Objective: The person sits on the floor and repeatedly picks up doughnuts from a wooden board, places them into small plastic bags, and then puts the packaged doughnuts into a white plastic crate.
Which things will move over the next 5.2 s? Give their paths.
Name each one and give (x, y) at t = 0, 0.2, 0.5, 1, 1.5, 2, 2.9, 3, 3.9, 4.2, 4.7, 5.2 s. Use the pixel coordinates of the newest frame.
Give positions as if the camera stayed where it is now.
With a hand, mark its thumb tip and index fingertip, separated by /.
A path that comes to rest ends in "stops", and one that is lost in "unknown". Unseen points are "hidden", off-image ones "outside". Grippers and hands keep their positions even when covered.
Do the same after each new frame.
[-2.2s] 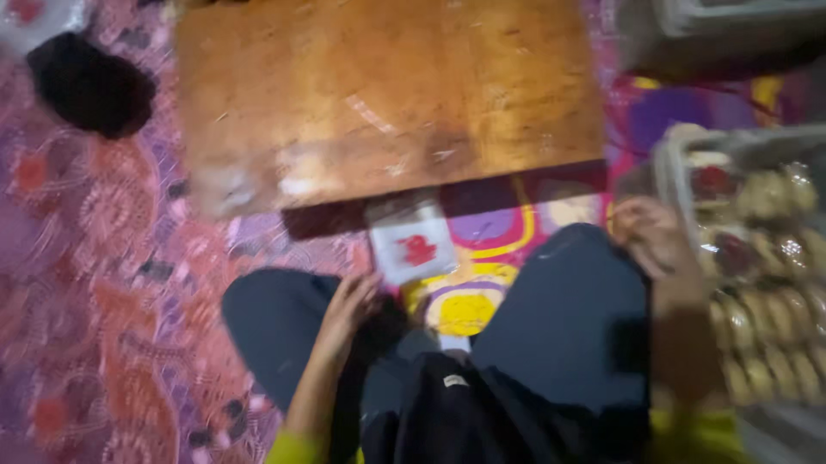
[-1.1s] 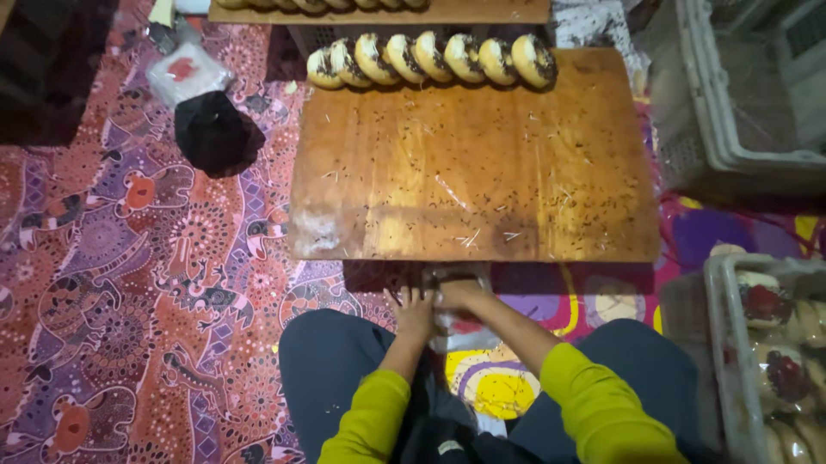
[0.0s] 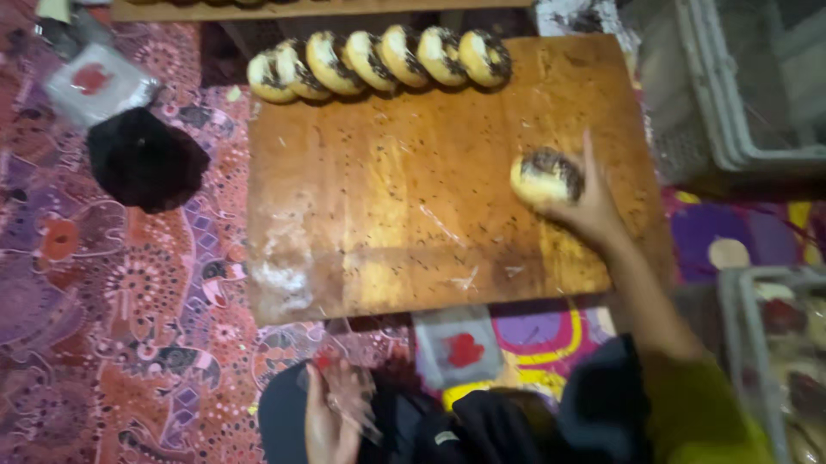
doughnut with chocolate sprinkles: (547, 180) (546, 222) (554, 305) (558, 441) outside outside outside outside (543, 314) stops
clear plastic bag with red logo: (343, 391) (367, 372) (445, 356) (557, 463) outside outside outside outside (543, 314) stops
clear plastic bag with red logo: (458, 345) (458, 345) (458, 345) (458, 345) (458, 345) (458, 345) (458, 345) (458, 345) (458, 345) (452, 342) (447, 345) (336, 411)
left hand: (309, 366)/(335, 354) (329, 367)/(350, 348) (394, 334)/(416, 311) (522, 407)/(510, 369) (517, 441)/(491, 391) outside outside outside (437, 362)/(415, 315) (433, 360)/(412, 314) (425, 344)/(395, 303) (313, 378)/(319, 365)
right hand: (542, 206)/(590, 133) (550, 253)/(616, 192) (533, 343)/(596, 271) outside/(656, 390) (587, 458)/(580, 438) outside (427, 460)/(411, 453) outside/(383, 448) (460, 314)/(456, 304) (419, 317)/(415, 288) (426, 342)/(440, 340) (488, 141)/(509, 110)

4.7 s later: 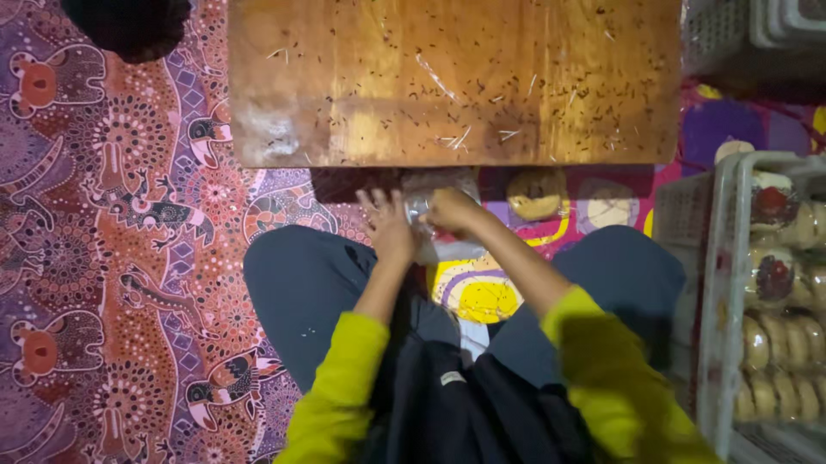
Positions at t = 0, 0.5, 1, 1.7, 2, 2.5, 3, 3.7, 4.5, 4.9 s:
doughnut with chocolate sprinkles: (536, 195) (536, 195) (536, 195) (536, 195) (536, 195) (536, 195) (536, 195) (536, 195) (536, 195) (527, 213)
doughnut with chocolate sprinkles: outside outside (542, 12) (528, 217) (508, 228) (530, 293) (531, 396) (426, 372) (478, 219) (521, 202)
clear plastic bag with red logo: (536, 195) (536, 195) (536, 195) (536, 195) (536, 195) (536, 195) (536, 195) (536, 195) (536, 195) (527, 213)
clear plastic bag with red logo: (441, 219) (330, 267) (331, 259) (454, 190) (501, 222) (527, 296) (534, 381) (426, 377) (479, 219) (522, 202)
left hand: (420, 222)/(392, 178) (309, 240)/(316, 229) (313, 251)/(326, 234) (411, 170)/(451, 158) (483, 215)/(468, 190) (503, 282)/(499, 250) (500, 362)/(509, 344) (380, 333)/(397, 328) (422, 271)/(408, 247) (520, 201)/(489, 191)
right hand: (422, 222)/(436, 223) outside (530, 46)/outside (519, 251)/(627, 174) (517, 256)/(613, 180) (555, 246)/(550, 231) (595, 279)/(609, 280) (437, 305)/(419, 319) (489, 225)/(497, 197) (535, 208)/(532, 193)

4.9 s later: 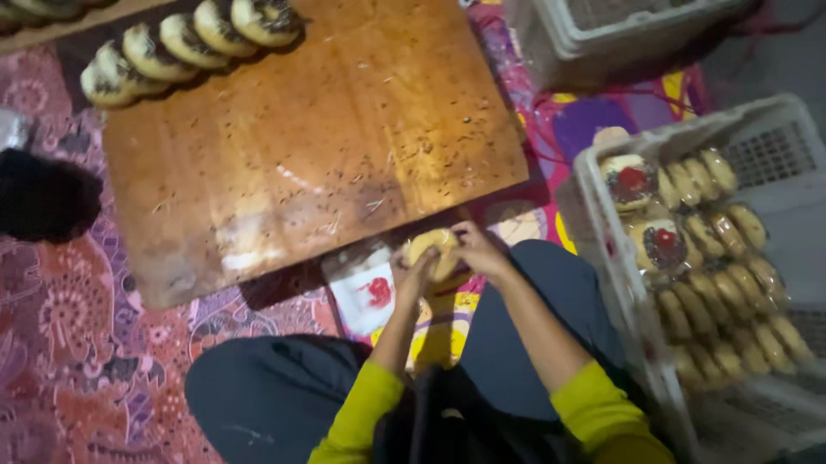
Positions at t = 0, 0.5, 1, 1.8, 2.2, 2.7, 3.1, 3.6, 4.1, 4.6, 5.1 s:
doughnut with chocolate sprinkles: (436, 260) (583, 382) hidden hidden hidden hidden hidden hidden hidden hidden hidden
doughnut with chocolate sprinkles: (430, 251) (555, 362) (651, 292) (687, 308) stops
doughnut with chocolate sprinkles: (266, 18) (266, 18) (266, 18) (266, 18) (266, 18) (271, 34) (372, 170) (387, 201) (405, 323) (370, 308) (304, 394)
clear plastic bag with red logo: (436, 260) (583, 382) hidden hidden hidden hidden hidden hidden hidden hidden hidden
clear plastic bag with red logo: (430, 251) (555, 362) (651, 292) (687, 308) stops
clear plastic bag with red logo: (366, 289) (366, 289) (366, 289) (388, 290) (301, 313) (259, 350) (256, 326) (305, 288) (369, 295) (376, 291) (312, 383)
left hand: (429, 250)/(405, 248) (440, 369)/(456, 357) (297, 374)/(292, 367) (380, 305)/(350, 267) (274, 321)/(303, 307) (233, 358)/(257, 338) (225, 335)/(253, 310) (279, 294)/(298, 270) (330, 311)/(349, 287) (362, 305)/(358, 270) (279, 396)/(302, 375)
right hand: (446, 252)/(442, 239) (582, 386)/(577, 339) (660, 290)/(668, 294) (373, 279)/(376, 277) (349, 313)/(324, 302) (301, 73)/outside (387, 198)/(419, 122) (406, 237)/(408, 127) (414, 338)/(469, 244) (405, 347)/(458, 254) (423, 407)/(412, 402)

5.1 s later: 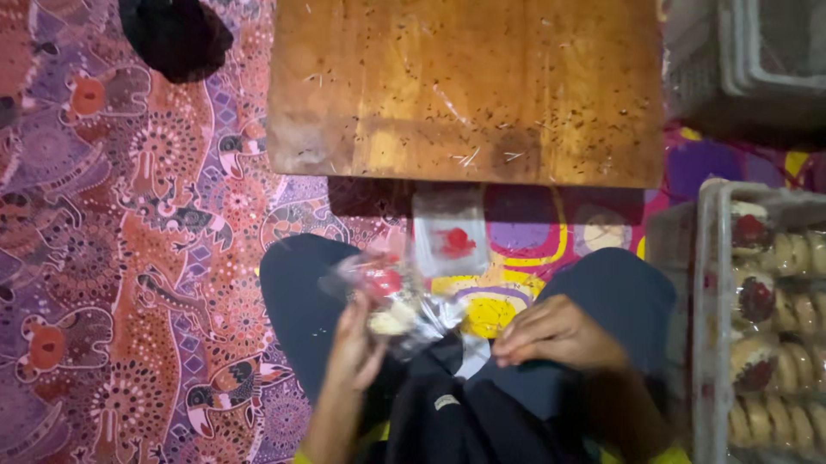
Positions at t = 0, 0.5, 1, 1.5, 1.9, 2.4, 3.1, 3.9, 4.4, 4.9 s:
doughnut with chocolate sprinkles: (388, 299) (377, 326) (403, 255) (482, 312) (511, 372) (449, 369) (332, 311) (532, 217) stops
clear plastic bag with red logo: (388, 296) (370, 325) (401, 251) (482, 302) (515, 361) (449, 369) (332, 311) (532, 217) stops
left hand: (360, 294)/(380, 287) (352, 312)/(372, 305) (384, 258)/(403, 248) (453, 280)/(470, 276) (483, 360)/(501, 349) (415, 318)/(447, 306) (305, 342)/(302, 339) (439, 241)/(442, 222) (445, 246)/(446, 216) (427, 244)/(413, 222)
right hand: (506, 347)/(493, 340) (486, 276)/(472, 286) (415, 296)/(431, 199) (511, 273)/(502, 258) (572, 312)/(583, 295) (460, 382)/(446, 341) (364, 300)/(368, 300) (449, 235)/(457, 232) (448, 233)/(455, 234) (453, 299)/(452, 247)

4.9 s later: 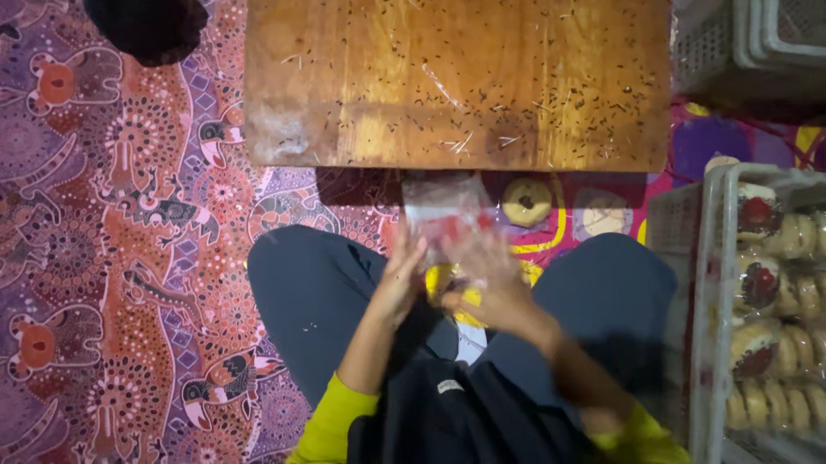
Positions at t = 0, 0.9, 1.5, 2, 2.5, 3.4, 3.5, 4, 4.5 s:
doughnut with chocolate sprinkles: hidden outside (480, 87) (506, 234) (505, 242) (509, 396) (464, 393) (415, 371) (311, 308)
clear plastic bag with red logo: (452, 245) (365, 255) (363, 252) (425, 218) (505, 237) (514, 381) (465, 393) (415, 371) (310, 305)
left hand: (422, 242)/(407, 219) (333, 231)/(351, 231) (328, 219)/(349, 222) (385, 192)/(408, 179) (488, 248)/(484, 223) (482, 384)/(494, 368) (452, 399)/(467, 385) (368, 333)/(392, 314) (292, 341)/(285, 337)
right hand: (448, 299)/(447, 247) outside (499, 123)/(560, 56) (495, 264)/(612, 173) (521, 302)/(625, 224) (598, 313)/(605, 307) (596, 321)/(600, 277) (435, 321)/(424, 315) (350, 296)/(351, 302)

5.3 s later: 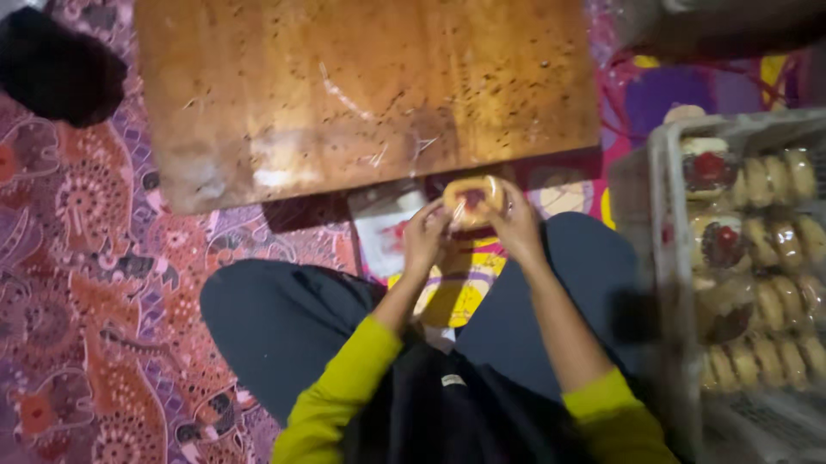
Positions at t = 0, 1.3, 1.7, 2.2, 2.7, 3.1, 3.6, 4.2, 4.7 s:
doughnut with chocolate sprinkles: (725, 313) (725, 313) (731, 324) (705, 320) (806, 226) (757, 239) (757, 239) hidden hidden
doughnut with chocolate sprinkles: (472, 198) (765, 173) (761, 172) (761, 172) (761, 172) (761, 172) (761, 172) hidden hidden
clear plastic bag with red logo: (725, 313) (725, 313) (731, 324) (705, 320) (806, 226) (757, 239) (757, 239) hidden hidden
clear plastic bag with red logo: (472, 198) (765, 173) (761, 172) (761, 172) (761, 172) (761, 172) (761, 172) hidden hidden
clear plastic bag with red logo: (391, 229) (391, 229) (391, 229) (391, 229) (391, 229) (391, 229) (400, 244) (294, 254) (295, 255)
left hand: (443, 217)/(438, 206) (425, 309)/(442, 306) (407, 298)/(424, 296) (443, 300)/(456, 296) (382, 294)/(387, 284) (378, 250)/(357, 213) (390, 257)/(369, 221) (275, 246)/(300, 234) (248, 235)/(272, 224)
right hand: (487, 210)/(494, 192) (780, 162)/(794, 159) (725, 318)/(731, 289) (707, 316)/(717, 295) (819, 221)/(815, 202) (455, 220)/(447, 204) (385, 231)/(395, 231) (340, 268)/(320, 240) outside

